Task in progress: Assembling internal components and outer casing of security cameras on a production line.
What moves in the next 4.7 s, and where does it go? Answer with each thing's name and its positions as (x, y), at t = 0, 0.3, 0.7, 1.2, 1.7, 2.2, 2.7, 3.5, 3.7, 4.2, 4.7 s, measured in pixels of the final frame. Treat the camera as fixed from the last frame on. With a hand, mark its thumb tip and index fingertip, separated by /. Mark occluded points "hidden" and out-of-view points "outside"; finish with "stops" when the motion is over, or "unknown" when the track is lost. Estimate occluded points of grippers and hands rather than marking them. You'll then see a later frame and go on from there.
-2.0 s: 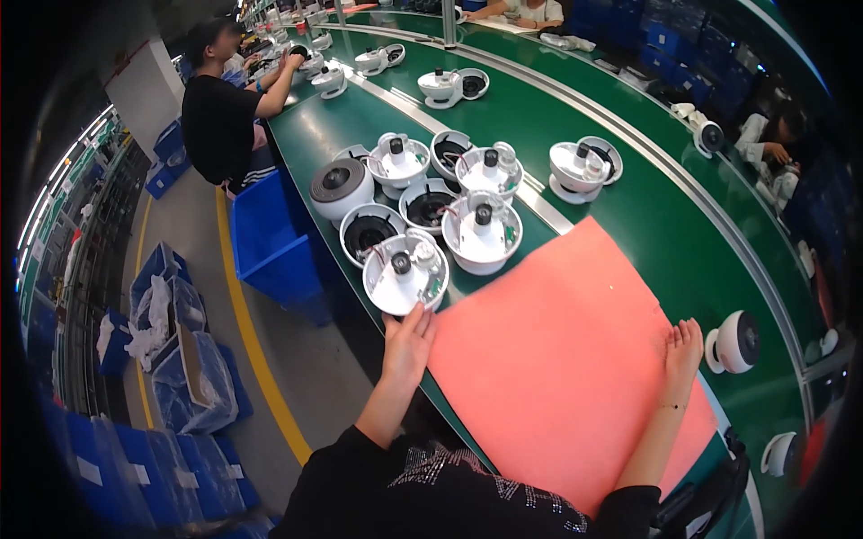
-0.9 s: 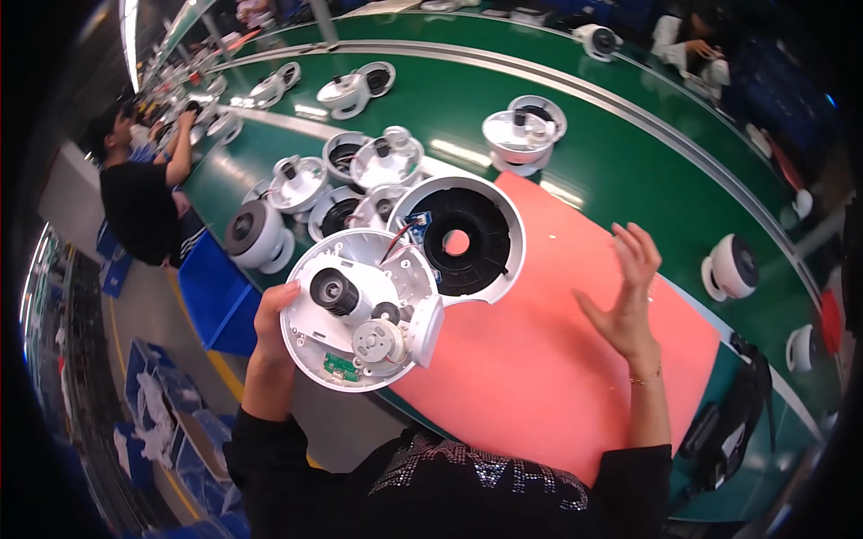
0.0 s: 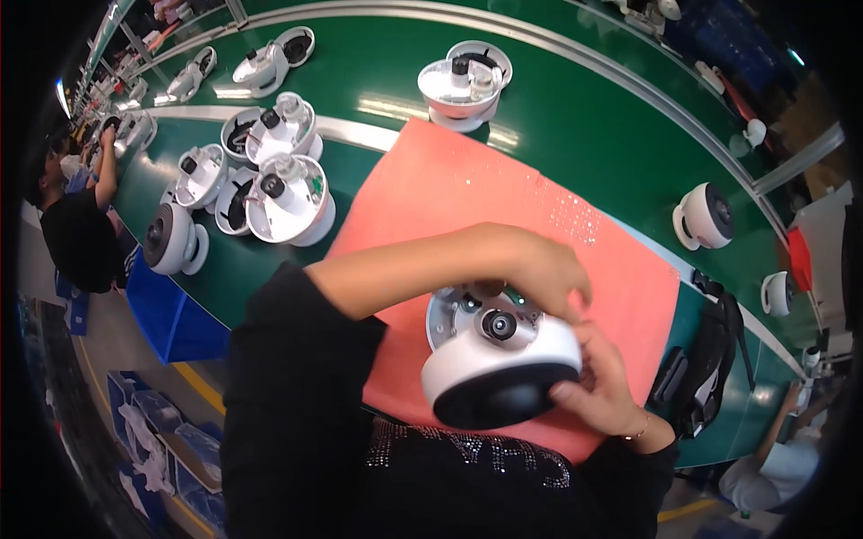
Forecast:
black and white camera cover: (503, 377) (510, 365) (503, 349) (496, 355) (494, 359) (504, 334) (513, 283) (506, 309) (493, 344) (490, 352) (493, 346)
left hand: (563, 328)/(562, 308) (453, 406)/(457, 353) (460, 405)/(453, 350) (451, 406)/(443, 367) (437, 402)/(444, 361) (443, 361)/(439, 316) (490, 284)/(467, 287) (467, 340)/(453, 292) (452, 382)/(438, 333) (435, 395)/(436, 351) (429, 397)/(430, 355)
right hand: (544, 393)/(547, 342) (542, 404)/(563, 349) (542, 404)/(558, 342) (534, 397)/(546, 329) (531, 400)/(535, 345) (530, 397)/(552, 283) (558, 289)/(537, 249) (507, 369)/(565, 273) (524, 392)/(550, 315) (525, 408)/(535, 349) (544, 396)/(527, 352)

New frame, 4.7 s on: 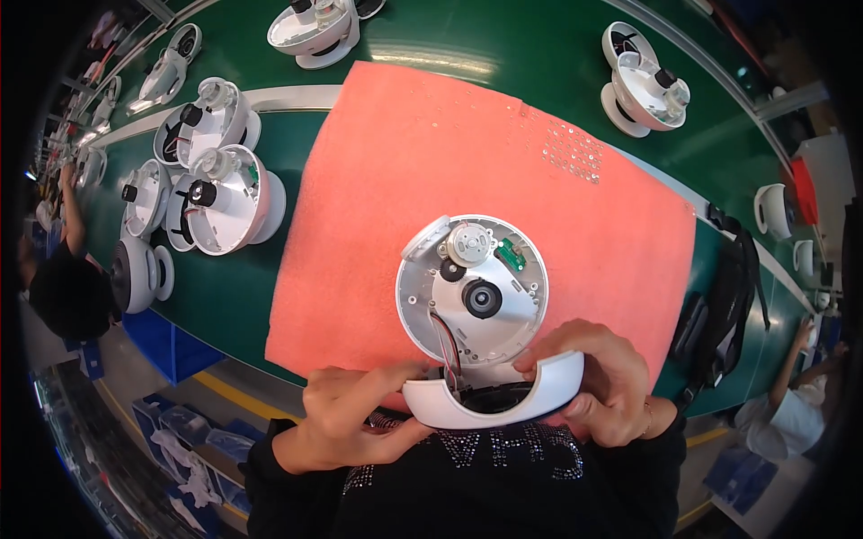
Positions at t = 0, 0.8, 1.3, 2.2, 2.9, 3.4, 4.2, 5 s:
black and white camera cover: (495, 395) (493, 369) (481, 360) (440, 251) (436, 290) (461, 319) (449, 318) (442, 307)
open white camera with wired cover: (646, 89) (646, 89) (646, 89) (709, 143) (677, 245) stops
left hand: (431, 414)/(421, 373) (448, 401)/(423, 355) (429, 393)/(407, 346) (358, 253)/(389, 285) (379, 328)/(392, 296) (412, 371)/(384, 299) (389, 361)/(362, 302) (375, 350)/(351, 291)
right hand: (563, 425)/(538, 361) (537, 392)/(537, 320) (531, 405)/(525, 300) (716, 169)/(703, 162) (751, 324)/(790, 292) (509, 376)/(529, 296) (514, 375)/(534, 287) (510, 369)/(528, 285)

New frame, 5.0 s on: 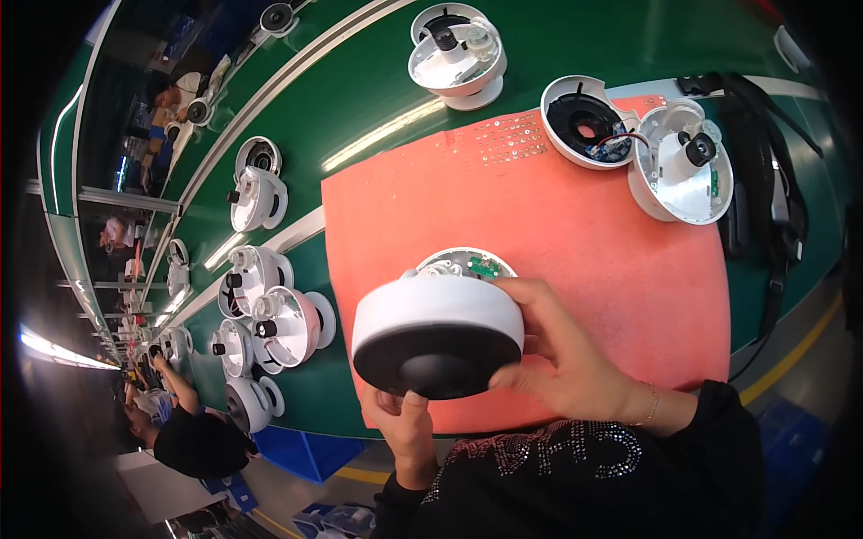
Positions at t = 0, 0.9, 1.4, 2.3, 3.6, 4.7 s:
white camera body with lens: (465, 267) (465, 267) (465, 267) (465, 267) (465, 267) (454, 319)
black and white camera cover: (437, 340) (467, 364) (445, 328) (439, 327) (464, 316) (412, 359)
open white camera with wired cover: (457, 59) (457, 59) (457, 59) (457, 59) (603, 5) (528, 134)
left hand: (409, 390)/(386, 353) (462, 397)/(440, 368) (454, 376)/(427, 374) (456, 360)/(431, 374) (453, 352)/(433, 376) (383, 398)/(366, 350)
right hand: (492, 370)/(486, 292) (538, 366)/(513, 290) (469, 290)/(497, 262) (486, 358)/(437, 314) (642, 24)/(636, 22) (618, 130)/(580, 83)

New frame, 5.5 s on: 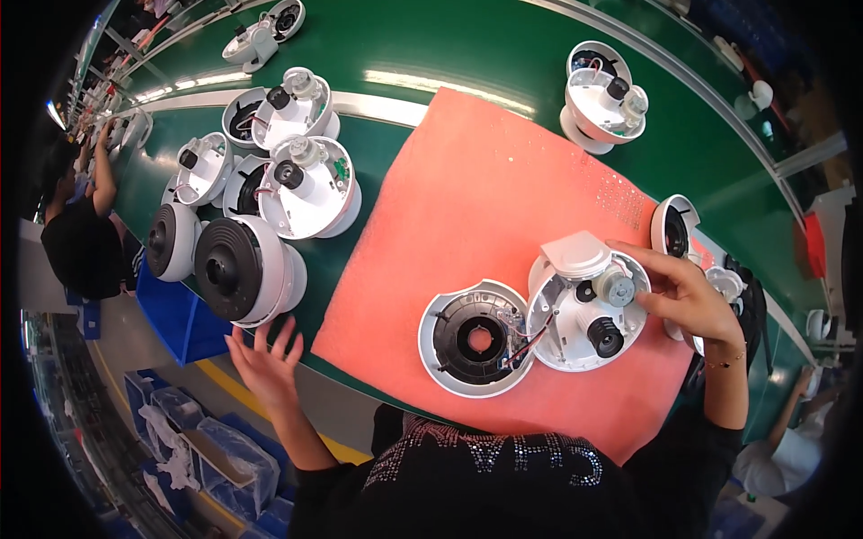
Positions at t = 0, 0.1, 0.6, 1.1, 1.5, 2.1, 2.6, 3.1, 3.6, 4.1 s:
open white camera with wired cover: (553, 317) (552, 317) (502, 243) (405, 188) (408, 181) stops
white camera body with lens: (604, 108) (604, 108) (604, 108) (604, 108) (669, 136) (627, 304) (583, 314) stops
black and white camera cover: (596, 63) (596, 63) (596, 63) (596, 63) (673, 93) (494, 386) (463, 394) (490, 381) (549, 412) (590, 411)
left hand: (231, 335)/(242, 313) (253, 347)/(262, 327) (397, 337)/(386, 288) (360, 311)/(334, 282) (347, 350)/(380, 312) (461, 347)/(504, 321) (407, 355)/(464, 322) (382, 373)/(442, 349) (502, 417)/(492, 319) (541, 420)/(557, 367)
right hand: (648, 304)/(616, 252) (649, 304)/(616, 251) (579, 173)/(554, 150) (499, 89)/(493, 96) (654, 148)/(671, 155) (669, 325)/(650, 255) (608, 345)/(628, 282) (455, 449)/(423, 436) (545, 463)/(566, 418) (592, 450)/(651, 368)

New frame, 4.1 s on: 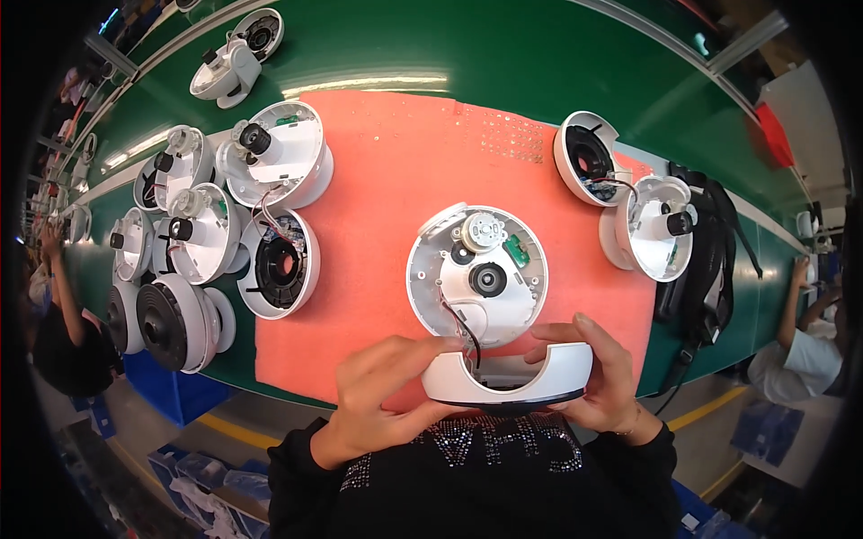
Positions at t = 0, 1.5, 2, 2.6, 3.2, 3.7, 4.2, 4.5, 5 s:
black and white camera cover: (507, 381) (514, 362) (500, 366) (496, 373) (497, 374) (499, 381) (501, 386) (479, 384) (475, 353)
left hand: (461, 400)/(452, 340) (468, 399)/(442, 355) (458, 398)/(434, 357) (433, 390)/(431, 354) (429, 388)/(427, 355) (436, 395)/(437, 354) (447, 403)/(444, 354) (440, 407)/(423, 352) (418, 394)/(395, 338)
right hand: (536, 421)/(571, 317) (530, 391)/(559, 296) (566, 402)/(555, 302) (561, 384)/(543, 322) (550, 378)/(541, 333) (517, 419)/(539, 349) (503, 423)/(556, 365) (517, 420)/(530, 352) (519, 386)/(510, 291)

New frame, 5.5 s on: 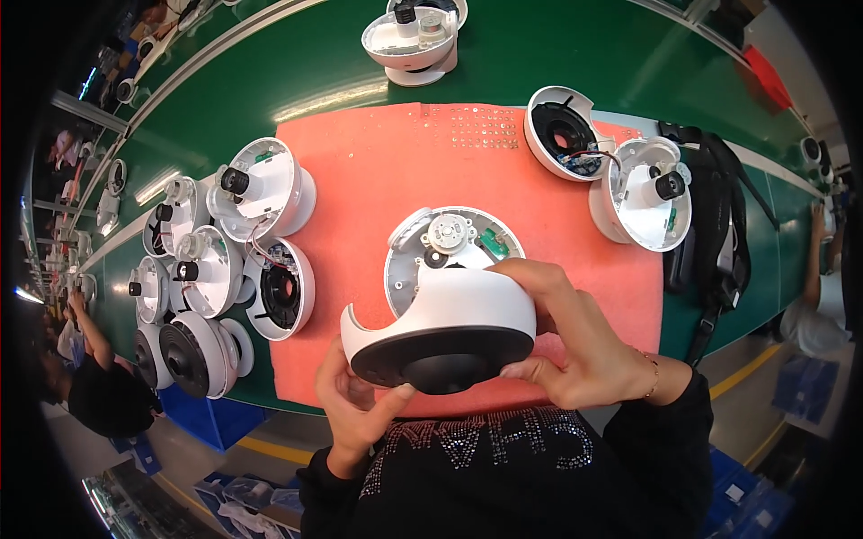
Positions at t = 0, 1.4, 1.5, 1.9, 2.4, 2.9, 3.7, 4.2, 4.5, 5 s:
black and white camera cover: (441, 334) (478, 287) (478, 286) (492, 349) (498, 382) (492, 372) (452, 335) (457, 276) (463, 261) (466, 262)
left hand: (412, 390)/(375, 332) (443, 356)/(427, 315) (444, 356)/(427, 316) (453, 396)/(426, 338) (453, 398)/(437, 355) (455, 400)/(424, 366) (413, 382)/(379, 340) (396, 304)/(410, 290) (418, 261)/(423, 274) (407, 283)/(413, 278)
right hand: (508, 369)/(494, 260) (522, 350)/(524, 201) (521, 348)/(527, 201) (529, 373)/(537, 288) (542, 424)/(523, 337) (526, 400)/(524, 308) (517, 380)/(491, 265) (510, 345)/(495, 202) (522, 261)/(491, 212) (519, 322)/(504, 188)

